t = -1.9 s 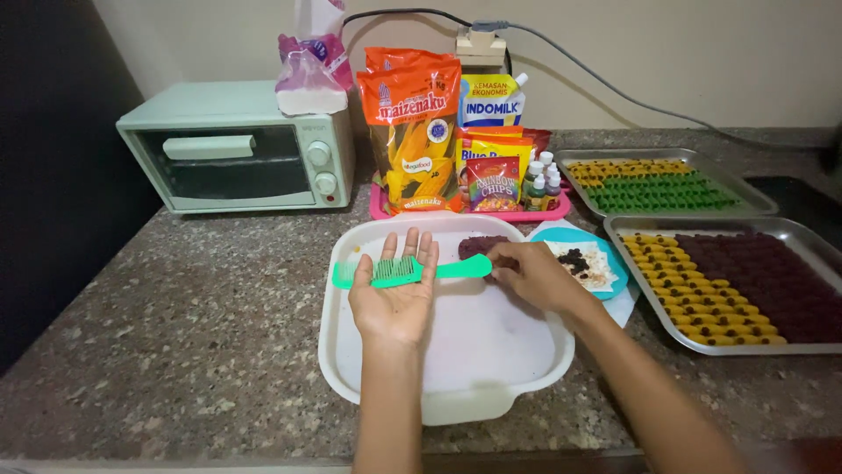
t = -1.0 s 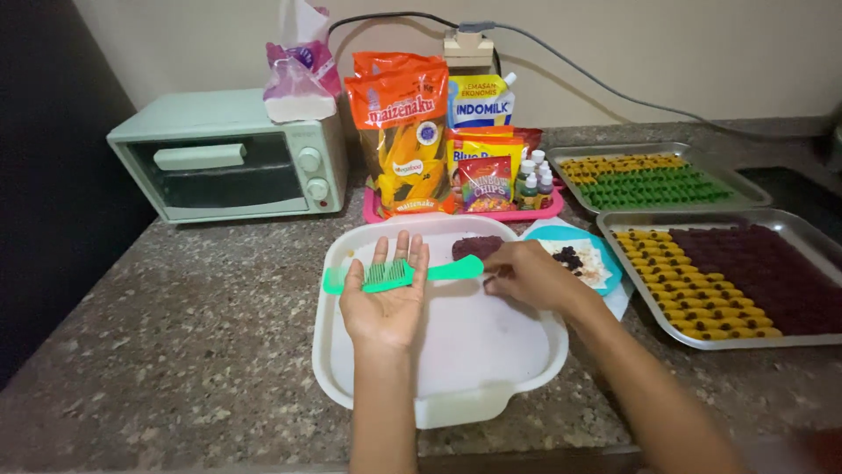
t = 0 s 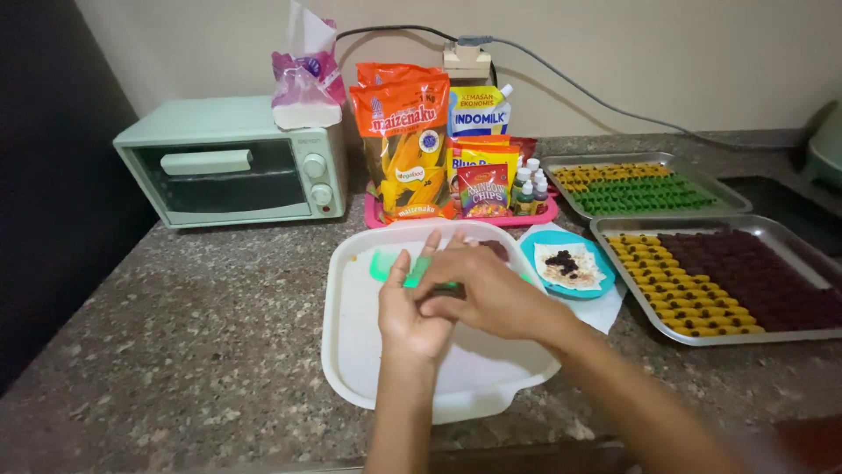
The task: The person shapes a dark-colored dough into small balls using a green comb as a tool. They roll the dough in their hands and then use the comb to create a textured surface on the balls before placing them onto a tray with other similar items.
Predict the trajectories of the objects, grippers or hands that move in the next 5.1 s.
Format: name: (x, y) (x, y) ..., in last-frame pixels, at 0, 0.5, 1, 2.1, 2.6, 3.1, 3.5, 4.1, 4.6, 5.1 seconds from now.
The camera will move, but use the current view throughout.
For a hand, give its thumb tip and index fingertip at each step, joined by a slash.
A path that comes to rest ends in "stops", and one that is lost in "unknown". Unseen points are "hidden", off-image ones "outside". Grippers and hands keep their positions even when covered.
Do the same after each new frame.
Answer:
green plastic comb: (418, 274) (514, 308) (554, 310) (507, 301) (562, 302) (571, 303) (519, 301) (556, 308) (571, 320) (529, 296)
small dark purple dough piece: hidden hidden hidden (526, 332) (526, 332) (527, 332) (527, 332) hidden hidden (513, 283)
left hand: (409, 252)/(439, 233) (429, 285)/(455, 239) (441, 281)/(502, 240) (461, 268)/(511, 245) (504, 308)/(474, 244) (504, 322)/(467, 266) (472, 276)/(530, 247) (512, 280)/(556, 248) (541, 289)/(568, 268) (478, 257)/(506, 254)
right hand: (420, 317)/(411, 302) (395, 298)/(378, 246) (443, 289)/(419, 232) (492, 278)/(474, 235) (482, 310)/(460, 270) (482, 305)/(460, 262) (509, 274)/(485, 229) (522, 255)/(499, 213) (543, 228)/(514, 199) (499, 288)/(493, 277)

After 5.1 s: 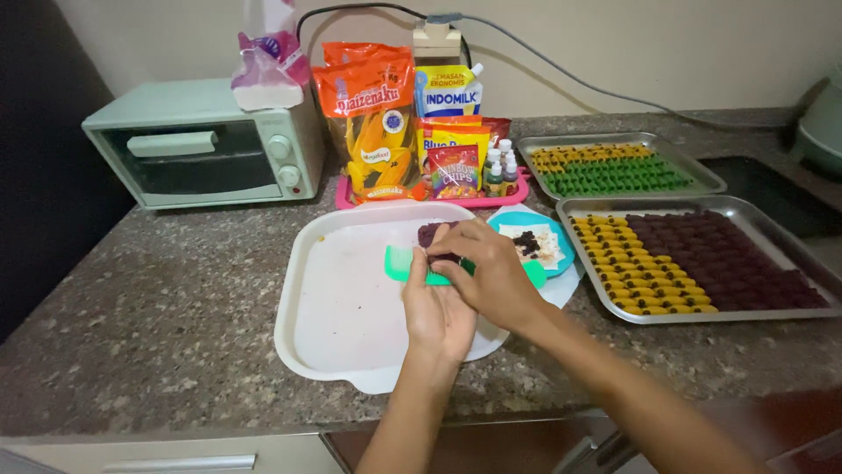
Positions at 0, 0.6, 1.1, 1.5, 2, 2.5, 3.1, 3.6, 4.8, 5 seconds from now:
green plastic comb: (460, 273) (462, 282) (522, 302) (479, 269) (475, 270) (474, 267) (482, 271) (483, 273) (489, 287) (490, 292)
small dark purple dough piece: (445, 259) (455, 257) (464, 255) (471, 253) (465, 253) (467, 251) (470, 254) (476, 256) (466, 273) (469, 277)
left hand: (412, 235)/(439, 231) (446, 253)/(486, 230) (488, 261)/(522, 250) (446, 242)/(474, 221) (444, 240)/(471, 218) (442, 240)/(467, 219) (451, 240)/(479, 216) (457, 243)/(485, 221) (450, 260)/(478, 243) (453, 265)/(480, 252)
right hand: (430, 265)/(426, 254) (446, 233)/(438, 235) (484, 208)/(480, 227) (479, 268)/(476, 238) (474, 261)/(473, 249) (476, 261)/(475, 243) (486, 254)/(484, 252) (481, 270)/(479, 244) (570, 217)/(549, 225) (556, 234)/(549, 233)

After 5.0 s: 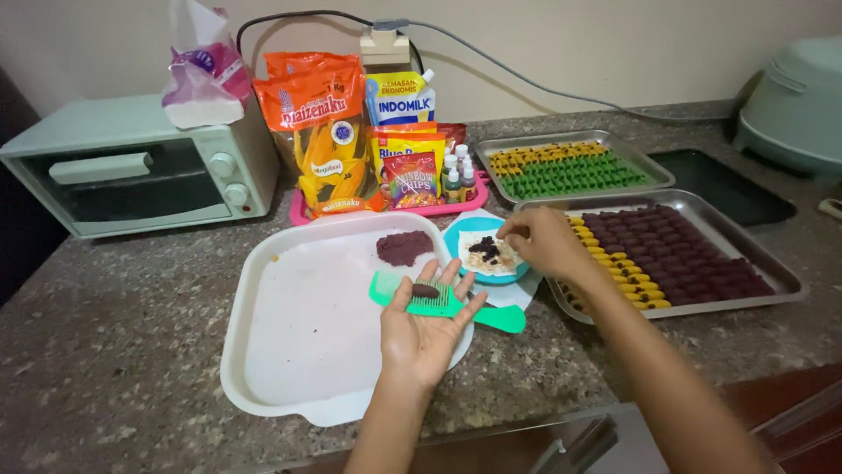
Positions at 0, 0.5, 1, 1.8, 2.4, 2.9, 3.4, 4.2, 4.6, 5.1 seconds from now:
green plastic comb: (446, 304) (447, 306) (446, 307) (451, 305) (450, 305) (450, 303) (451, 303) (439, 304) (444, 299) (356, 280)
small dark purple dough piece: (424, 291) (426, 293) (426, 293) (430, 290) (428, 289) (427, 289) (426, 290) (422, 287) (417, 285) (330, 272)
dark chocolate chip: hidden hidden hidden hidden (432, 264) (436, 261) hidden hidden hidden (433, 302)
left hand: (406, 280)/(435, 264) (409, 279)/(437, 264) (408, 278)/(437, 263) (412, 276)/(439, 266) (412, 275)/(439, 262) (409, 277)/(435, 262) (408, 275)/(436, 262) (405, 264)/(430, 260) (399, 273)/(426, 258) (308, 266)/(338, 239)
right hand: (510, 240)/(504, 239) (495, 262)/(497, 262) (496, 262)/(498, 259) (434, 277)/(431, 272) (440, 264)/(441, 262) (444, 259)/(446, 254) (444, 255)/(444, 250) (419, 289)/(422, 284) (418, 274)/(410, 270) (441, 284)/(442, 282)

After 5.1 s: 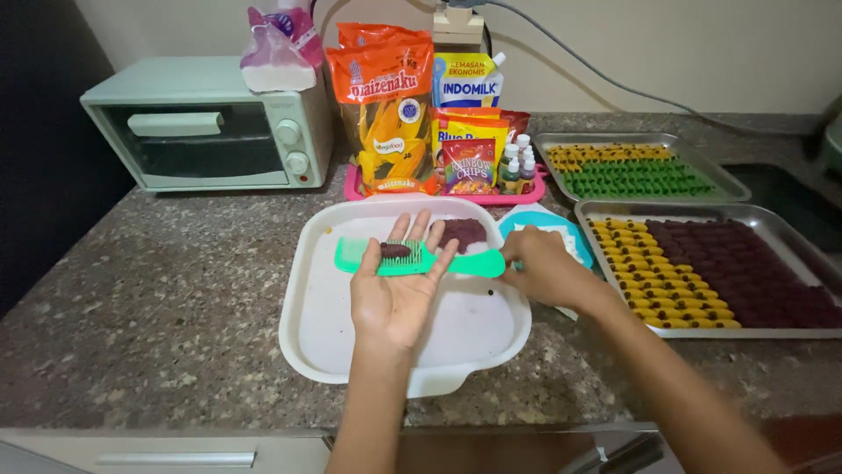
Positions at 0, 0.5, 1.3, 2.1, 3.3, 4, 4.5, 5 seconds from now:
green plastic comb: (420, 261) (421, 263) (459, 275) (476, 275) (686, 300) (710, 309) (718, 308) (718, 309)
small dark purple dough piece: (395, 250) (397, 251) (457, 261) (476, 262) (704, 270) (775, 274) (812, 276) (807, 275)
left hand: (374, 241)/(406, 218) (377, 241)/(407, 219) (440, 250)/(468, 230) (443, 238)/(481, 233) (638, 259)/(678, 251) (676, 271)/(696, 260) (681, 272)/(706, 259) (683, 273)/(710, 260)
right hand: (500, 276)/(500, 273) (499, 298)/(505, 275) (468, 261)/(471, 270) (465, 275)/(462, 253) (709, 280)/(707, 261) (823, 274)/(818, 267) (827, 273)/(835, 268) (818, 271)/(829, 278)

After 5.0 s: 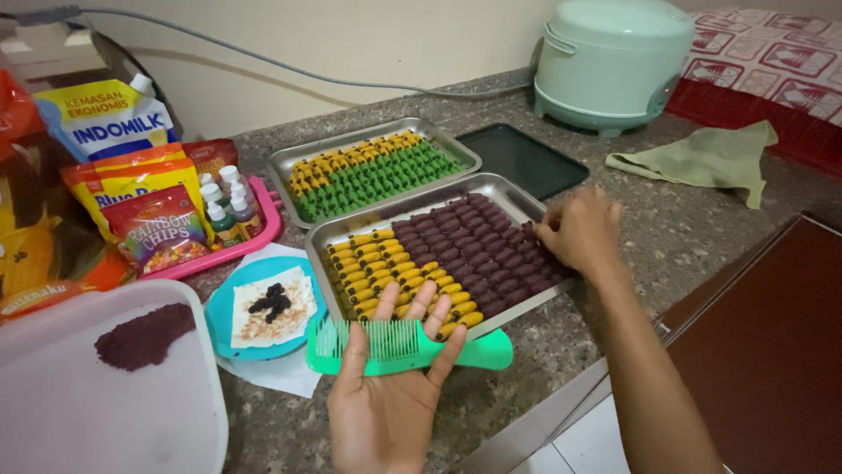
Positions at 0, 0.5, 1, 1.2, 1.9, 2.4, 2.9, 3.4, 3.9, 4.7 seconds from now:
green plastic comb: (409, 349) (408, 348) (409, 348) (407, 348) (412, 351) (153, 395) outside outside outside outside
left hand: (354, 325)/(393, 285) (350, 325)/(391, 285) (351, 325)/(395, 285) (351, 323)/(394, 285) (356, 324)/(396, 293) (39, 393)/(125, 322) outside outside outside outside
right hand: (536, 227)/(547, 230) (546, 222)/(526, 220) (545, 223)/(523, 215) (545, 228)/(545, 219) (552, 196)/(541, 197) (345, 213)/(353, 213) (120, 357)/(105, 358) (138, 364)/(108, 342) (150, 370)/(129, 359) (162, 344)/(147, 345)

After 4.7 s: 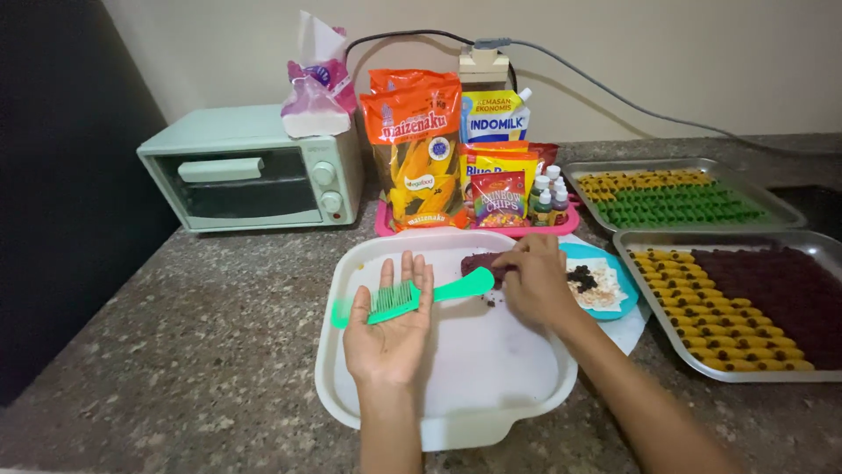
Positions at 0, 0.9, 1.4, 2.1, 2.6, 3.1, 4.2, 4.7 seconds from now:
green plastic comb: (413, 298) (411, 300) (409, 302) (407, 299) (409, 300) (408, 299) (404, 306) (420, 318)
left hand: (364, 291)/(388, 265) (363, 293)/(387, 266) (363, 293)/(386, 268) (362, 291)/(385, 265) (364, 292)/(387, 267) (363, 290)/(385, 266) (365, 290)/(384, 270) (403, 292)/(415, 280)
right hand: (511, 276)/(497, 274) (514, 295)/(503, 288) (511, 293)/(505, 297) (483, 305)/(488, 297) (499, 294)/(499, 290) (499, 297)/(498, 293) (509, 292)/(502, 293) (496, 288)/(487, 301)

